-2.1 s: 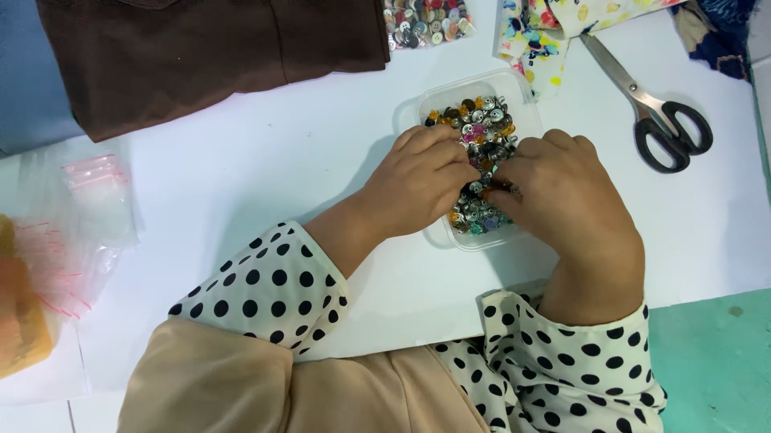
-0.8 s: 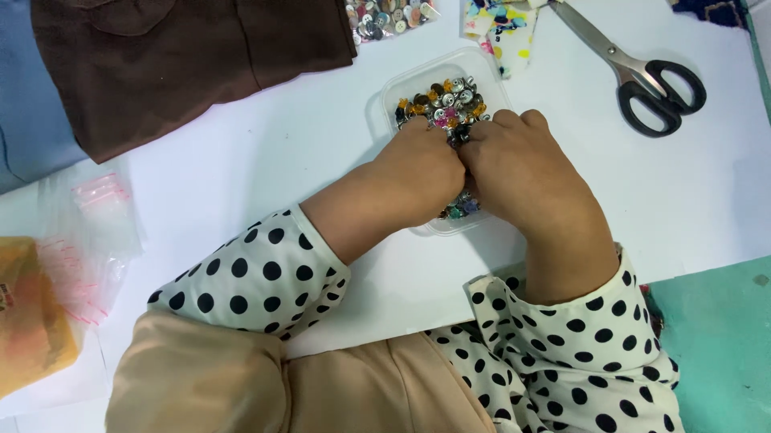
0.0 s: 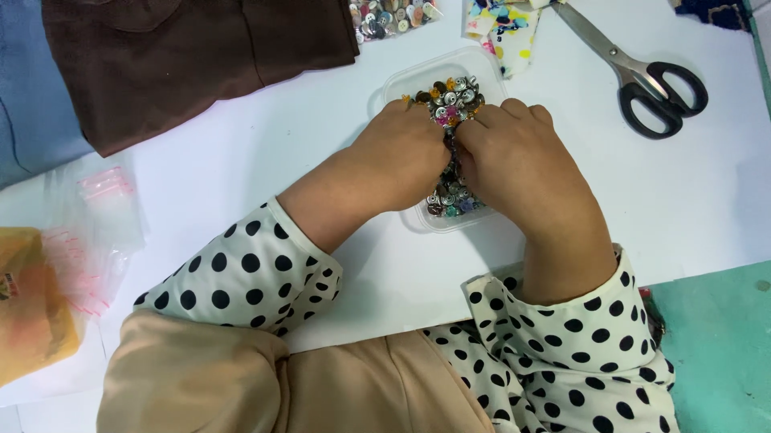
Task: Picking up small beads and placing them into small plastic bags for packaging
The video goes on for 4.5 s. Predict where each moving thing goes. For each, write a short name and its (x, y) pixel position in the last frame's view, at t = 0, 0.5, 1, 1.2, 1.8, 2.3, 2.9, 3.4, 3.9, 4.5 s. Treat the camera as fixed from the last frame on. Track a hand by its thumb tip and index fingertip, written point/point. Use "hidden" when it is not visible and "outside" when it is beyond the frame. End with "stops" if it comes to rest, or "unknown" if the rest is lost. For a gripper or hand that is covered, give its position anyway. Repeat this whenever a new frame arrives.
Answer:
amber bead: hidden hidden (437, 146) hidden hidden hidden (298, 231) stops
left hand: (430, 167)/(422, 167) (433, 169)/(428, 176) (413, 182)/(415, 182) (411, 178)/(423, 172) (284, 222)/(284, 223) (286, 229)/(285, 235) (299, 229)/(294, 219) (383, 210)/(383, 194) (426, 165)/(422, 184) (454, 167)/(440, 172)
right hand: (468, 156)/(470, 147) (471, 156)/(468, 148) (444, 151)/(450, 147) (439, 149)/(438, 146) (287, 259)/(286, 262) (296, 223)/(295, 222) (425, 132)/(408, 118) (477, 155)/(464, 146) (465, 151)/(467, 152) (466, 149)/(470, 146)

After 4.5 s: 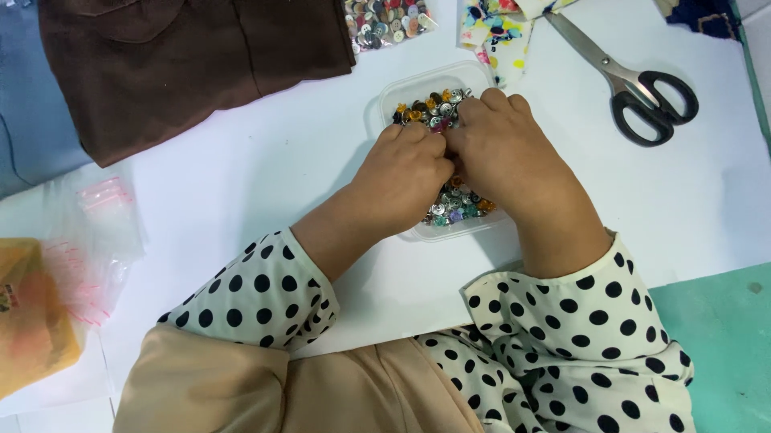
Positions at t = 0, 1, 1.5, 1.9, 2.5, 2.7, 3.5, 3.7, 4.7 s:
amber bead: hidden (339, 183) (310, 231) (308, 231) hidden hidden hidden hidden hidden
left hand: (446, 174)/(433, 178) (323, 192)/(322, 184) (286, 244)/(283, 252) (295, 253)/(288, 245) (406, 217)/(392, 188) (408, 227)/(403, 187) (403, 225)/(405, 189) (402, 226)/(404, 189) (403, 222)/(401, 184)
right hand: (458, 156)/(462, 153) (442, 119)/(436, 113) (299, 250)/(309, 253) (299, 248)/(297, 247) (412, 195)/(410, 141) (435, 151)/(441, 108) (455, 126)/(447, 111) (446, 139)/(416, 126) (431, 155)/(426, 145)

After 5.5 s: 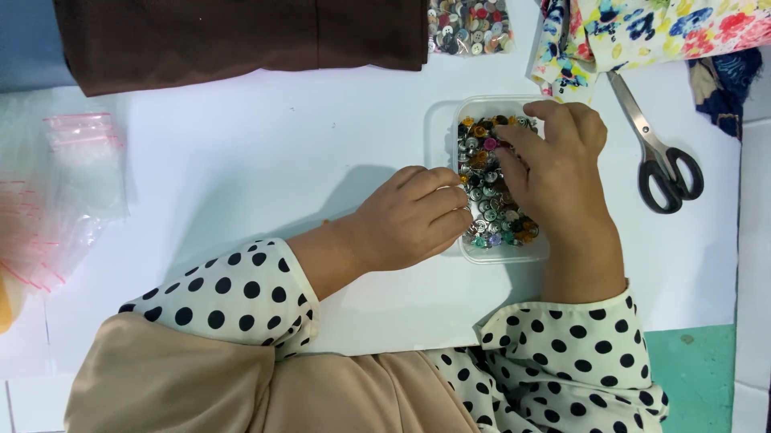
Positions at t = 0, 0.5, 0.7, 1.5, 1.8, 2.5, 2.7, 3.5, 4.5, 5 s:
pink bead: hidden hidden hidden (386, 224) (411, 213) (467, 188) hidden hidden hidden hidden
left hand: (463, 212)/(463, 215) (467, 250)/(459, 250) (440, 284)/(424, 300) (386, 220)/(382, 218) (480, 209)/(485, 160) (448, 236)/(443, 234) (440, 251)/(448, 237) (438, 237)/(444, 233) (432, 213)/(436, 228) (327, 199)/(322, 207)
right hand: (502, 141)/(501, 126) (490, 146)/(500, 142) (496, 144)/(497, 139) (425, 178)/(425, 176) (524, 158)/(513, 142) (557, 234)/(525, 232) (526, 207)/(509, 202) (516, 219)/(514, 219) (517, 212)/(524, 224) (527, 218)/(543, 218)

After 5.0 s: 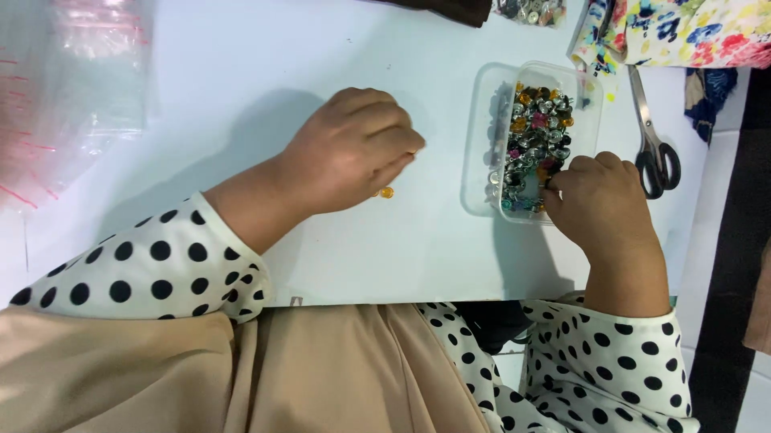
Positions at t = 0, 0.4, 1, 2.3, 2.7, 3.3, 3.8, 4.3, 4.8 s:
amber bead: hidden hidden (538, 173) (562, 179) (496, 178) (388, 176) (387, 184) (393, 177) (393, 177)
left hand: (415, 140)/(411, 147) (382, 151)/(382, 160) (381, 165)/(386, 173) (375, 158)/(382, 170) (354, 157)/(344, 164) (348, 191)/(358, 162) (359, 196)/(357, 173) (369, 196)/(359, 164) (382, 186)/(382, 166)
right hand: (550, 190)/(562, 191) (543, 192)/(552, 194) (544, 185)/(547, 183) (560, 179)/(566, 179) (427, 191)/(416, 192) (385, 191)/(379, 164) (385, 192)/(379, 168) (503, 168)/(509, 135) (547, 172)/(547, 162)

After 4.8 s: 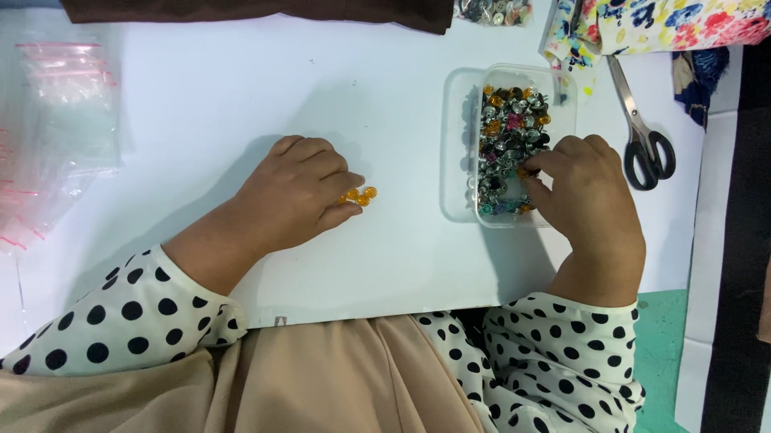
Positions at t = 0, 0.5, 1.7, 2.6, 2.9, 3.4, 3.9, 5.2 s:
amber bead: (523, 172) (550, 153) (575, 128) (586, 129) (584, 128) (584, 128) (579, 130) (402, 178)
left hand: (356, 203)/(354, 184) (433, 207)/(437, 198) (522, 162)/(526, 175) (539, 165)/(534, 184) (544, 164)/(532, 182) (537, 178)/(535, 180) (522, 178)/(534, 184) (318, 193)/(317, 185)
right hand: (528, 176)/(528, 165) (552, 153)/(555, 148) (583, 134)/(583, 124) (591, 133)/(592, 127) (589, 134)/(591, 128) (589, 132)/(591, 129) (584, 135)/(586, 129) (385, 187)/(382, 186)

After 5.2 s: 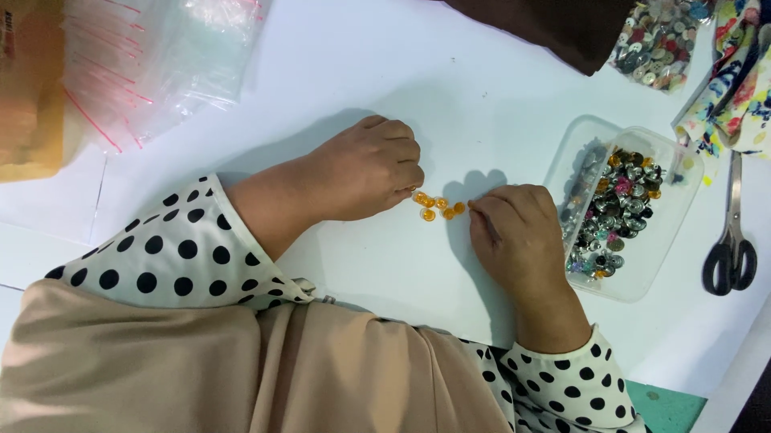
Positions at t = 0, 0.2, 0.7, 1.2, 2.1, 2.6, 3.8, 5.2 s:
amber bead: (496, 202) (469, 200) (459, 205) (462, 215) (456, 211) (468, 214) stops
left hand: (404, 187)/(407, 179) (402, 194)/(409, 181) (416, 221)/(424, 190) (425, 219)/(427, 189) (406, 216)/(430, 192) (425, 187)/(435, 155) (619, 217)/(608, 200) (416, 187)/(421, 182)
right hand: (476, 205)/(475, 204) (471, 212)/(470, 212) (458, 212)/(461, 197) (457, 220)/(459, 198) (459, 215)/(462, 203) (691, 196)/(708, 184) (668, 221)/(673, 208) (540, 228)/(552, 223)

